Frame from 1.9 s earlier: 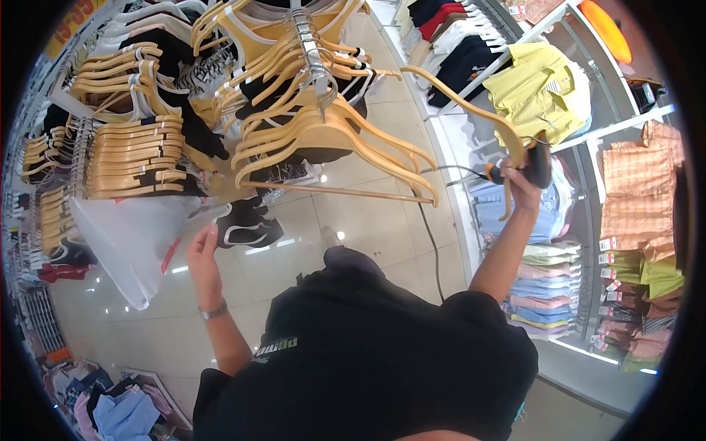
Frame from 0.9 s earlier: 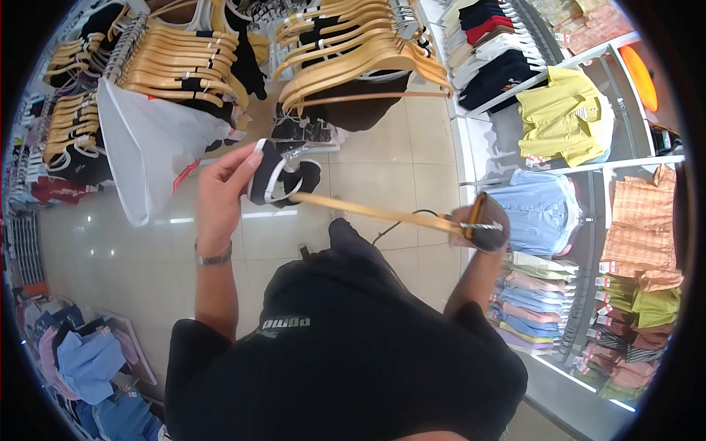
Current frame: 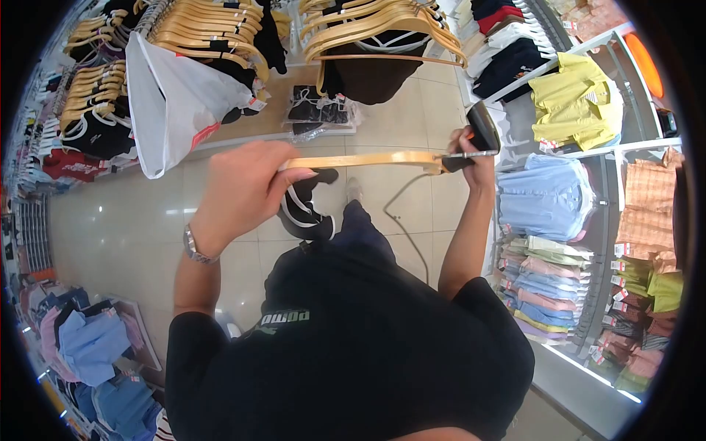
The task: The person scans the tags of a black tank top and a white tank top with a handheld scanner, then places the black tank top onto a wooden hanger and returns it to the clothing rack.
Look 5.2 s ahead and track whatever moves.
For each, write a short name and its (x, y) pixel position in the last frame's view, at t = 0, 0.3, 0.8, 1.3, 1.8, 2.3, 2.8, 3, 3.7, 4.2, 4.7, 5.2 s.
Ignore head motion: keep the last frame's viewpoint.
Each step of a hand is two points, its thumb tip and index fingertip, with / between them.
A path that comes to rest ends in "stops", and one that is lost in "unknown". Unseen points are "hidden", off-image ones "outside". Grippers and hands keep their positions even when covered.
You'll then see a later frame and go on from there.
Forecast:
black and orange handheld barcode scanner: (479, 132) (406, 180) (321, 175) (347, 183) (384, 157) (388, 147) (394, 140) (396, 165) (496, 157) (568, 188) (560, 109) (481, 30)
wooden hanger: (408, 159) (401, 164) (344, 159) (289, 146) (282, 175) (254, 180) (285, 160) (302, 152) (453, 125) (538, 148) (523, 78) (434, 14)
black tank top with white trim: (306, 209) (286, 207) (288, 222) (282, 224) (290, 211) (282, 208) (280, 200) (285, 190) (415, 145) (496, 156) (501, 97) (443, 28)
bunch of empty wooden hangers: (392, 22) (392, 22) (392, 22) (392, 22) (392, 22) (392, 22) (392, 22) (392, 22) (392, 22) (384, 50) (372, 61) (391, 61)
left hand: (308, 171)/(293, 158) (279, 187)/(266, 174) (247, 209)/(237, 203) (222, 220)/(219, 219) (224, 229)/(220, 225) (209, 231)/(207, 227) (226, 210)/(223, 208) (235, 195)/(231, 192) (365, 61)/(356, 24) (411, 31)/outside (399, 37)/(399, 6) (408, 38)/(404, 5)
right hand: (460, 140)/(463, 134) (399, 171)/(395, 172) (315, 192)/(314, 182) (343, 199)/(341, 188) (384, 176)/(382, 159) (385, 160)/(385, 145) (379, 170)/(380, 149) (388, 193)/(371, 147) (489, 175)/(489, 145) (556, 200)/(567, 188) (554, 122)/(562, 104) (492, 45)/(477, 25)

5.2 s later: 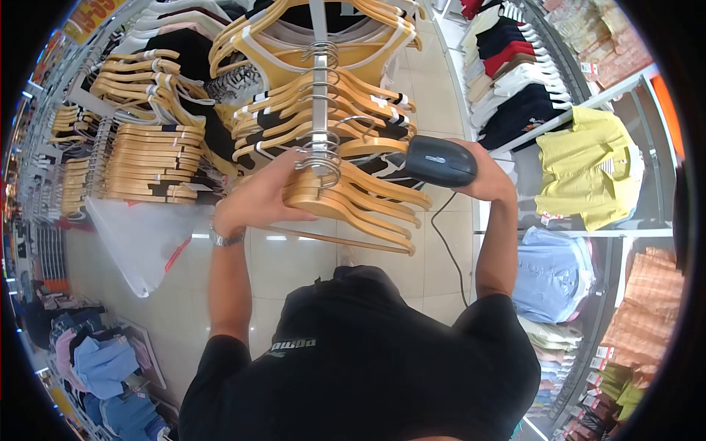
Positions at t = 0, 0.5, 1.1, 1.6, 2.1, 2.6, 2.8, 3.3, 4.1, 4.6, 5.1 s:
black and orange handheld barcode scanner: (440, 162) (394, 159) (415, 154) (368, 299) (158, 309) (129, 320) (123, 305) (124, 284) (135, 280) (115, 310) (121, 340)
wooden hanger: (370, 146) (344, 145) (327, 132) hidden hidden hidden hidden hidden hidden hidden hidden
black tank top with white trim: (381, 169) (356, 156) hidden hidden hidden hidden hidden hidden hidden hidden hidden
plain black tank top: hidden hidden hidden hidden hidden hidden hidden hidden hidden (68, 290) (130, 315)
bunch of empty wooden hangers: (331, 195) (329, 195) (329, 185) (276, 175) stops
white plastic bag: (141, 237) (141, 237) (141, 237) (141, 237) (144, 237) (172, 214) (182, 212) (181, 230) (164, 238) (173, 214) (173, 214)
left hand: (313, 219)/(318, 152) (315, 219)/(312, 149) (314, 214)/(300, 152) (177, 279)/(173, 267) (132, 305)/(131, 298) (157, 266)/(149, 247) (168, 258)/(159, 237) (158, 211)/(163, 195) (130, 228)/(133, 221) (59, 288)/(56, 283) (119, 302)/(121, 295)
right hand: (453, 186)/(434, 153) (405, 183)/(388, 155) (413, 183)/(413, 161) (354, 323)/(349, 288) (168, 334)/(159, 308) (138, 331)/(125, 317) (129, 314)/(117, 299) (127, 291)/(119, 277) (136, 295)/(130, 278) (119, 326)/(111, 313) (126, 358)/(113, 329)

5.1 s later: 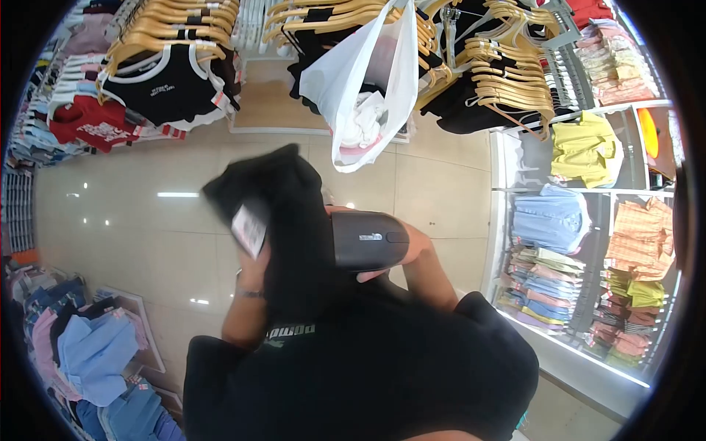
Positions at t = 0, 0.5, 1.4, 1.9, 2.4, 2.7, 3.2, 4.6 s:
black and orange handheld barcode scanner: (368, 239) (381, 228) (351, 219) (415, 205) (468, 216) (471, 228) (403, 232) (396, 232)
plain black tank top: (281, 220) (310, 234) (306, 228) (320, 228) (366, 237) (371, 249) (336, 229) (336, 235)
left hand: (255, 198)/(259, 185) (299, 223)/(289, 195) (309, 232)/(302, 212) (267, 207)/(277, 204) (268, 257)/(298, 233) (298, 261)/(315, 240) (336, 234)/(346, 216) (295, 216)/(300, 193)
right hand: (362, 282)/(325, 226) (361, 262)/(356, 211) (331, 246)/(333, 215) (395, 223)/(403, 213) (461, 247)/(461, 231) (454, 237)/(458, 230) (387, 247)/(389, 239) (384, 256)/(382, 238)

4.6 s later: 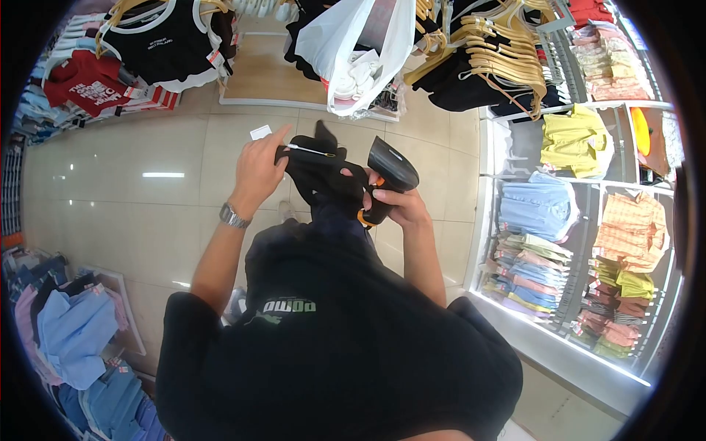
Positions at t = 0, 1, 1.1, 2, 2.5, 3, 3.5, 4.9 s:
black and orange handheld barcode scanner: (389, 172) (401, 201) (400, 194) (439, 211) (509, 228) (520, 244) (561, 277) (512, 234)
plain black tank top: (325, 174) (321, 165) (327, 159) (395, 212) (444, 216) (482, 201) (534, 229) (457, 219)
left hand: (283, 157)/(290, 131) (370, 168)/(375, 164) (370, 167)/(371, 163) (420, 198)/(421, 187) (409, 204)/(406, 201) (446, 150)/(442, 144) (514, 106)/(525, 110) (405, 177)/(423, 180)
right hand: (377, 197)/(375, 178) (380, 227)/(381, 194) (378, 223)/(378, 192) (434, 235)/(430, 207) (496, 245)/(494, 214) (506, 251)/(517, 229) (550, 292)/(559, 255) (501, 244)/(510, 218)

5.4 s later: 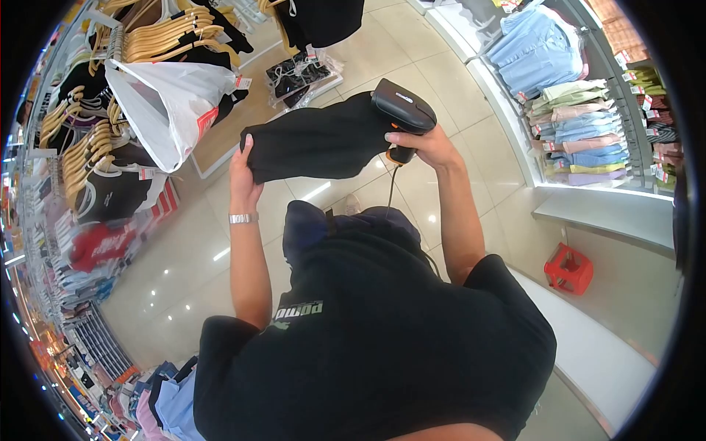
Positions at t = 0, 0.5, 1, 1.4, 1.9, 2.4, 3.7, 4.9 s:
black and orange handheld barcode scanner: (403, 110) (362, 112) (402, 99) (384, 96) (372, 95) (411, 129) (372, 107) (425, 22)
plain black tank top: (314, 141) (338, 143) (362, 129) (380, 156) (375, 156) (347, 106) (336, 85) (386, 38)
left hand: (249, 139)/(259, 132) (345, 145)/(342, 126) (348, 115)/(353, 106) (357, 127)/(371, 123) (360, 130)/(361, 143) (339, 98)/(329, 121) (338, 78)/(332, 82) (369, 76)/(368, 82)
right hand: (390, 140)/(388, 108) (357, 139)/(352, 121) (393, 120)/(387, 103) (374, 128)/(374, 111) (366, 123)/(365, 109) (398, 143)/(403, 146) (370, 126)/(371, 127) (427, 30)/(416, 24)

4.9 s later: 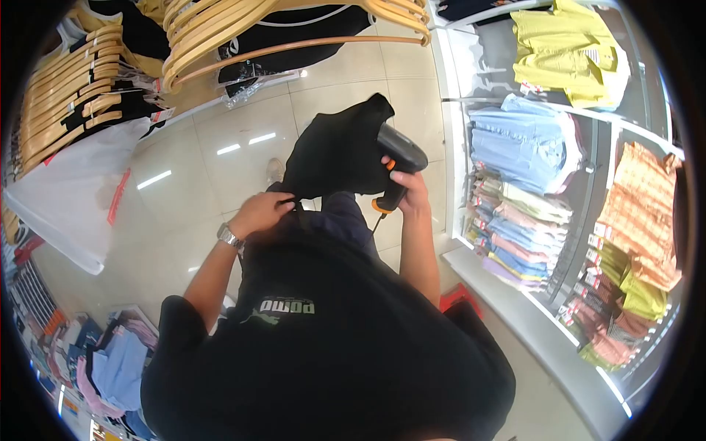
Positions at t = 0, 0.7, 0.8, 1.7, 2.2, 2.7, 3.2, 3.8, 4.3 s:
black and orange handheld barcode scanner: (400, 158) (392, 197) (391, 200) (347, 158) (322, 184) (379, 200) (436, 162) (413, 136) (409, 112)
plain black tank top: (339, 151) (388, 156) (388, 150) (344, 219) (266, 242) (261, 192) (296, 187) (281, 177) (232, 189)
left hand: (295, 201)/(294, 194) (368, 123)/(378, 129) (356, 115)/(367, 115) (322, 222)/(330, 215) (231, 250)/(230, 242) (193, 187)/(199, 178) (226, 172)/(225, 157) (197, 179)/(197, 152) (205, 186)/(196, 155)
right hand: (393, 178)/(388, 150) (416, 211)/(404, 194) (418, 216)/(405, 199) (359, 181)/(337, 168) (346, 203)/(321, 200) (398, 238)/(361, 215) (427, 188)/(413, 163) (402, 153)/(397, 140) (401, 142)/(403, 129)

